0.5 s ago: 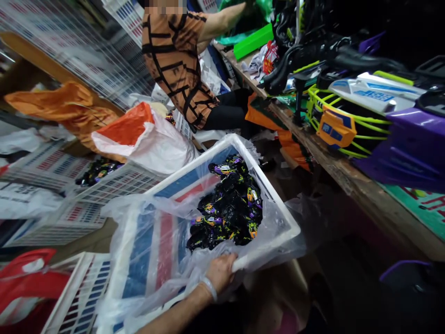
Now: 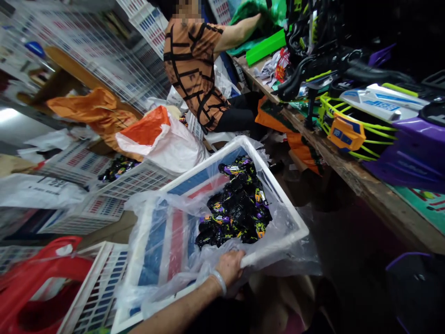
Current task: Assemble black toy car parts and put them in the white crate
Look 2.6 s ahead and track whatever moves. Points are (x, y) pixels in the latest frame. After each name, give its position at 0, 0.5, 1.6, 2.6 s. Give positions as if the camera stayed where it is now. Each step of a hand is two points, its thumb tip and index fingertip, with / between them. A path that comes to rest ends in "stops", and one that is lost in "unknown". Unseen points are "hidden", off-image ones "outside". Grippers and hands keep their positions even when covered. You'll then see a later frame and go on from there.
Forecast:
white crate with striped lining: (209, 230) (200, 226) outside (186, 204)
clear plastic liner bag: (170, 241) (172, 238) (169, 228) (169, 228)
black toy car body: hidden outside outside (232, 164)
left hand: (240, 267)/(244, 260) (252, 269)/(250, 253) outside (234, 169)/(231, 163)

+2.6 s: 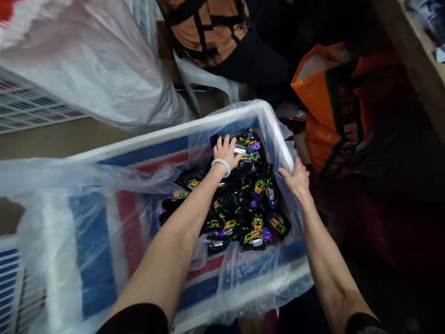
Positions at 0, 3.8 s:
white crate with striped lining: (177, 223) (179, 207)
left hand: (241, 156)/(235, 142) (256, 143)/(251, 140)

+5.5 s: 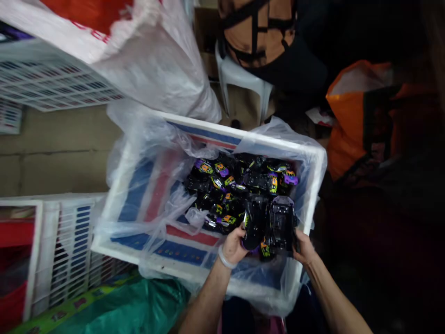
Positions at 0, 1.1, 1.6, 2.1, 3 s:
white crate with striped lining: (212, 209) (199, 190) (203, 165) (201, 151) (200, 201)
clear plastic liner bag: (160, 190) (133, 179) (135, 165) (143, 158) (143, 191)
left hand: (247, 232)/(253, 219) (216, 115)/(215, 123) (214, 117)/(212, 125) (213, 115)/(212, 124) (213, 228)/(213, 213)

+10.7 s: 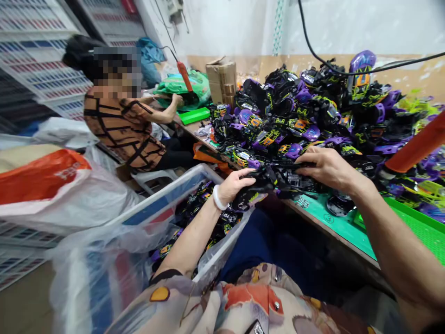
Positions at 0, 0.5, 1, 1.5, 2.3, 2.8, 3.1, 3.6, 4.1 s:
black toy car body: (254, 186) (237, 221) (220, 215) (225, 212) (219, 217) (194, 228) hidden hidden hidden
black toy car body: (293, 178) (274, 224) (256, 229) (254, 217) (247, 220) (215, 226) hidden hidden hidden
left hand: (257, 182)/(260, 173) (230, 220)/(237, 208) (205, 212)/(209, 209) (212, 206)/(218, 203) (208, 213)/(212, 210) (186, 219)/(175, 220) (205, 204)/(203, 202) (239, 162)/(236, 161) (274, 145)/(265, 129)
right hand: (293, 170)/(294, 168) (274, 217)/(272, 213) (260, 229)/(262, 224) (260, 222)/(263, 217) (255, 226)/(257, 220) (228, 230)/(228, 220) (260, 220)/(256, 218) (299, 186)/(289, 178) (300, 177)/(299, 174)

